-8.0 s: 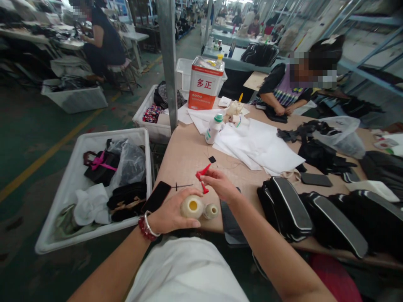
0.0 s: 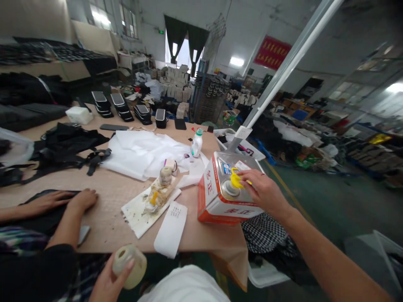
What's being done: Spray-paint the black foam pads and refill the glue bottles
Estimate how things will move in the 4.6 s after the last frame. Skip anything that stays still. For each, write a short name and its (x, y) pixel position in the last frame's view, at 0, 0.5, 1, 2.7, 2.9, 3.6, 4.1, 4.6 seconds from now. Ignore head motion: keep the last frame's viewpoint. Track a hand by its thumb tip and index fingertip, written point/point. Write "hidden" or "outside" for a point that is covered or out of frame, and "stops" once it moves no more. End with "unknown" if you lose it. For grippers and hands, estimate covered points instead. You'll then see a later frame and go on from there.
translucent plastic glue bottle: (130, 265) (145, 262) (138, 273) (143, 270) (168, 295) outside outside hidden
large red and silver metal glue can: (228, 193) (228, 193) (228, 193) (238, 188) (239, 190) (242, 196) (230, 214) (236, 226)
yellow can cap: (236, 180) (235, 177) (244, 139) (141, 230) stops
left hand: (133, 255)/(129, 249) (145, 252)/(141, 245) (141, 262)/(135, 254) (150, 265)/(136, 254) (170, 285)/(151, 283) outside outside unknown
right hand: (242, 184)/(239, 182) (245, 177)/(242, 179) (255, 139)/(254, 140) (269, 161)/(263, 163) unknown

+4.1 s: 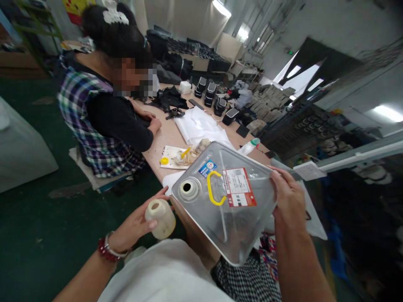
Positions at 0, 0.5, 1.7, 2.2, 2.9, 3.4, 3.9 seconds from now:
translucent plastic glue bottle: (161, 218) hidden (116, 224) (116, 226) stops
large red and silver metal glue can: (227, 201) (223, 210) (200, 210) (190, 205) (184, 206) (183, 206) (180, 204)
right hand: (272, 174)/(269, 170) (266, 200)/(243, 173) (159, 169)/(157, 161) (143, 174)/(143, 170) (135, 180)/(132, 176) (132, 180)/(130, 177) (129, 180)/(128, 178)

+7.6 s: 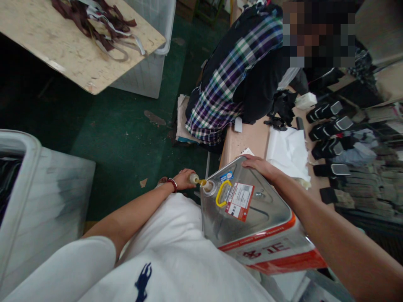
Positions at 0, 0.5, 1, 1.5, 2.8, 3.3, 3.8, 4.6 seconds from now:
large red and silver metal glue can: (254, 215) (254, 215) (254, 215) (254, 215) hidden (268, 224) stops
left hand: (195, 188)/(196, 175) (195, 188)/(196, 176) (195, 188)/(196, 175) (195, 188)/(195, 175) (199, 188)/(199, 175) (202, 190)/(203, 176) stops

